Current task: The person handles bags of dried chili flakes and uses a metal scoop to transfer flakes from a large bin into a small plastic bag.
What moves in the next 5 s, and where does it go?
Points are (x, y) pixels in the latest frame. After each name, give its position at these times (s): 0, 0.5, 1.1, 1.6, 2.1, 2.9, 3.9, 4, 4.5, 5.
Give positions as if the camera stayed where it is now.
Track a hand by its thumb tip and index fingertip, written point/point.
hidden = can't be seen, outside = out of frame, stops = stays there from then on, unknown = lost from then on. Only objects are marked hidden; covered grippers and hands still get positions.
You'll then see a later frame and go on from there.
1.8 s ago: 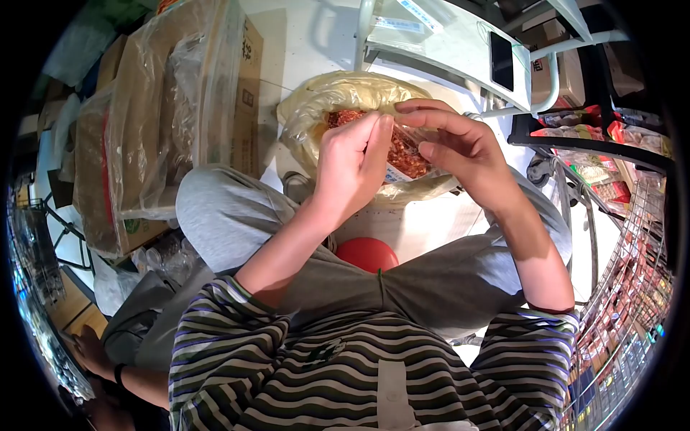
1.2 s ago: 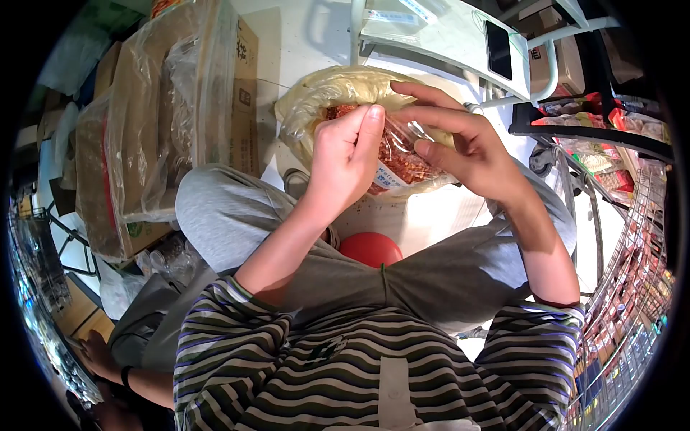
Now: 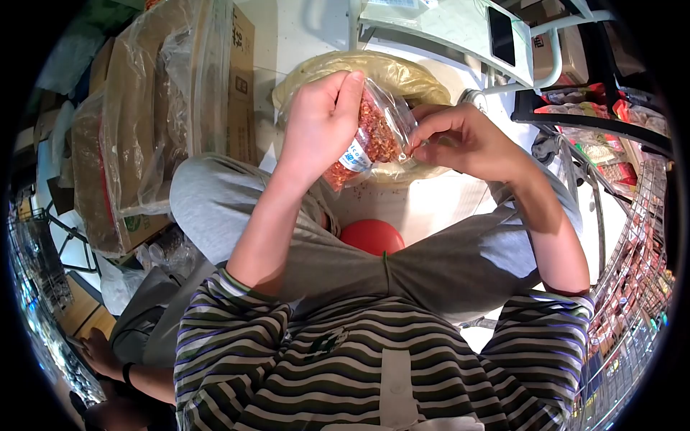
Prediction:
clear zip bag filled with chili flakes: (370, 138) (366, 151) (341, 135) (347, 132) (362, 135) (348, 130) (347, 125) (349, 122) (379, 129) (407, 125)
left hand: (357, 76)/(354, 105) (372, 92)/(365, 111) (330, 78)/(322, 97) (335, 75)/(330, 96) (353, 73)/(353, 97) (338, 64)/(349, 95) (329, 63)/(342, 92) (332, 63)/(345, 93) (380, 76)/(387, 81) (405, 108)/(405, 100)
right hand: (421, 157)/(411, 153) (402, 181)/(398, 171) (403, 114)/(408, 110) (402, 101)/(407, 103) (394, 120)/(405, 96) (409, 131)/(403, 136) (417, 88)/(425, 98) (411, 79)/(416, 93) (415, 88)/(414, 102) (465, 92)/(474, 111)

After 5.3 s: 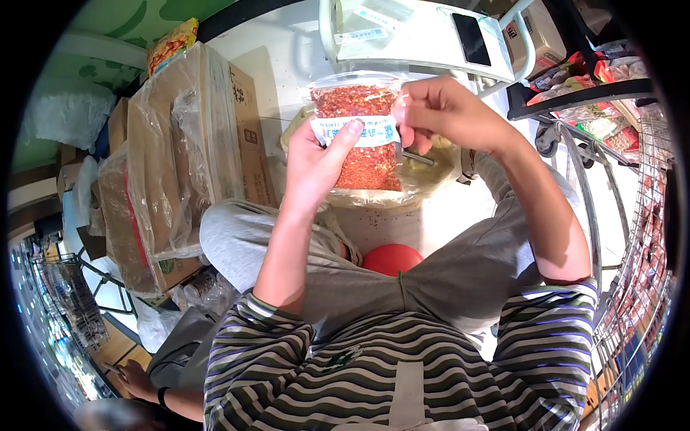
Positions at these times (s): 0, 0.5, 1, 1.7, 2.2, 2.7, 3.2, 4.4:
clear zip bag filled with chili flakes: (361, 135) (358, 132) (360, 121) (350, 111) (350, 111) (336, 105) (370, 77) (347, 79)
left hand: (356, 122)/(351, 113) (357, 124)/(348, 111) (302, 115)/(338, 112) (290, 109)/(313, 91) (291, 107)/(308, 96) (272, 103)/(293, 94) (322, 119)/(337, 108) (287, 108)/(302, 106)
right hand: (394, 115)/(397, 126) (395, 109)/(398, 118) (397, 84)/(402, 91) (398, 74)/(397, 87) (396, 81)/(399, 90) (398, 98)/(397, 108) (424, 76)/(419, 86) (386, 134)/(390, 136)

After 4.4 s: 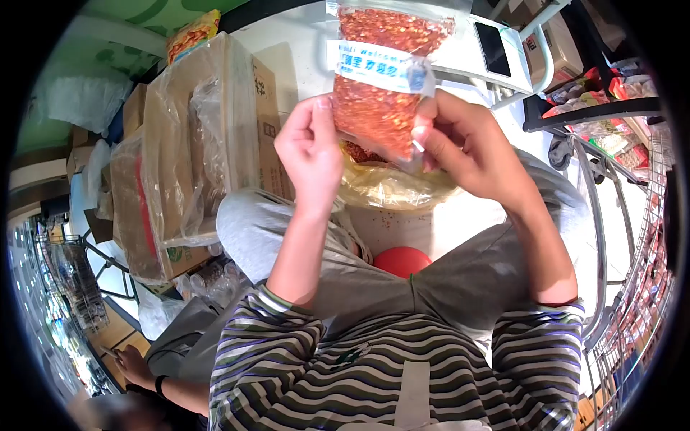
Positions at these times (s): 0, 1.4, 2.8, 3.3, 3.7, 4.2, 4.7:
clear zip bag filled with chili flakes: (383, 78) (388, 93) (395, 111) (388, 96) (383, 93) (389, 110) (388, 96)
left hand: (320, 101)/(334, 100) (335, 103)/(344, 100) (341, 108)/(347, 111) (336, 98)/(342, 101) (330, 99)/(335, 98) (330, 99)/(336, 101) (335, 97)/(340, 97)
right hand: (418, 133)/(421, 136) (436, 131)/(441, 137) (444, 106)/(442, 111) (443, 90)/(442, 94) (438, 88)/(439, 92) (440, 97)/(438, 99) (441, 87)/(441, 87)

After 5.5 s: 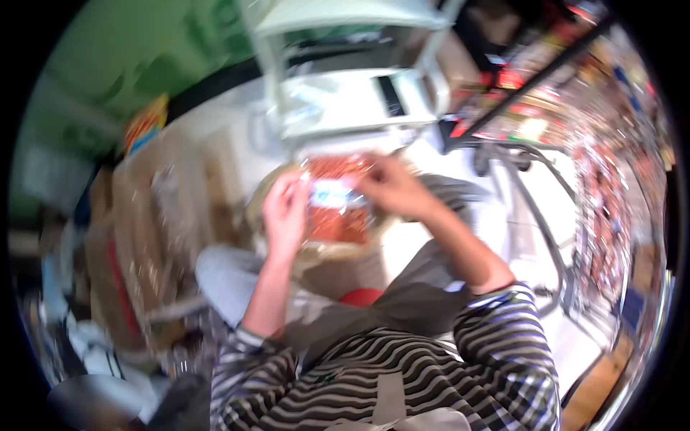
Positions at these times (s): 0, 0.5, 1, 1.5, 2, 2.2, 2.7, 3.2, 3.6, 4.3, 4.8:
empty clear zip bag with label: (309, 95) (309, 95) (309, 95) (309, 95) (309, 95) (309, 95) (309, 95) (302, 88) (299, 179) (323, 194) (321, 186)
left hand: (302, 182)/(303, 177) (328, 159)/(329, 187) (339, 179)/(340, 183) (358, 244)/(361, 217) (367, 265)/(375, 243) (338, 228)/(330, 205) (316, 212)/(312, 197) (300, 179)/(291, 176) (284, 168)/(292, 163) (316, 182)/(323, 194) (311, 185)/(306, 191)

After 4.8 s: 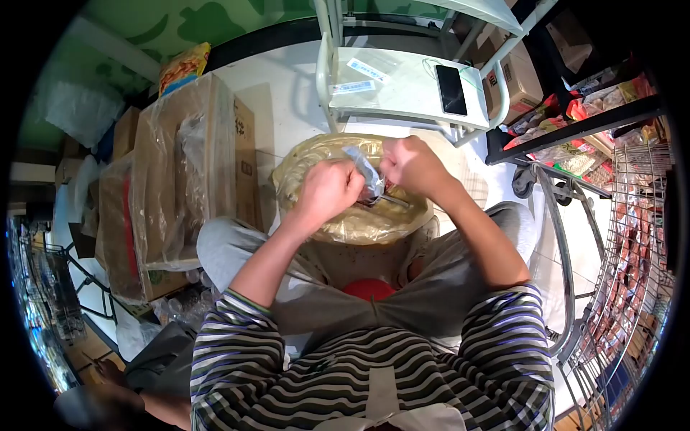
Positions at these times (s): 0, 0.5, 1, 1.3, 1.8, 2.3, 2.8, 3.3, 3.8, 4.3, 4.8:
empty clear zip bag with label: (364, 172) (368, 185) (371, 186) (372, 188) (375, 188) (368, 143) (362, 146) (368, 173) (384, 185) (377, 173) (382, 170)
left hand: (355, 172)/(348, 177) (379, 199)/(372, 164) (383, 207)/(372, 141) (382, 211)/(375, 151) (379, 213)/(370, 145) (315, 136)/(319, 141) (308, 130)/(317, 149) (363, 161)/(360, 128) (359, 161)/(365, 151) (361, 161)/(365, 150) (389, 195)/(366, 134)
right hand: (384, 163)/(382, 155) (378, 179)/(375, 178) (375, 201)/(364, 182) (371, 205)/(365, 189) (373, 204)/(353, 187) (410, 154)/(384, 129) (393, 138)/(383, 139) (369, 167)/(372, 173) (370, 165)/(366, 171) (376, 158)/(373, 158) (375, 145)/(375, 152)

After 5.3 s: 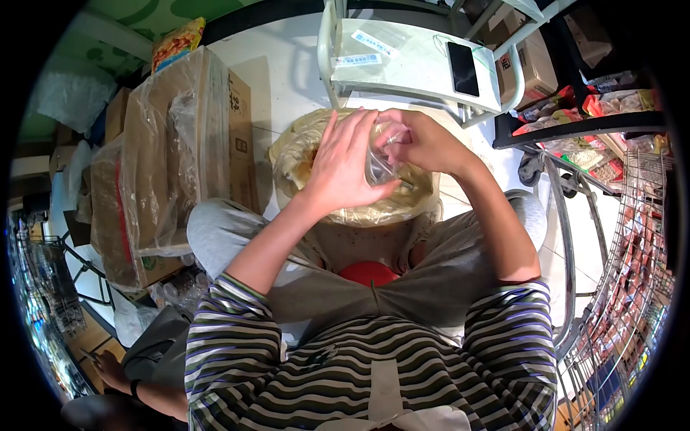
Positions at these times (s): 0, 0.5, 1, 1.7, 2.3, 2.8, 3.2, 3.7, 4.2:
empty clear zip bag with label: (384, 153) (376, 141) (380, 193) (373, 184) (375, 190) (365, 203) (364, 211) (359, 218) (351, 180)
left hand: (387, 177)/(374, 109) (386, 171)/(356, 101) (387, 180)/(413, 152) (379, 150)/(398, 152) (392, 174)/(398, 140) (385, 194)/(399, 169) (386, 197)/(400, 175) (375, 190)/(396, 199) (360, 163)/(366, 137)
right hand: (388, 151)/(371, 125) (398, 123)/(395, 108) (386, 165)/(383, 168) (380, 142)/(384, 157) (375, 158)/(384, 171) (395, 216)/(379, 198) (393, 216)/(383, 215) (398, 225)/(375, 223) (402, 120)/(387, 111)

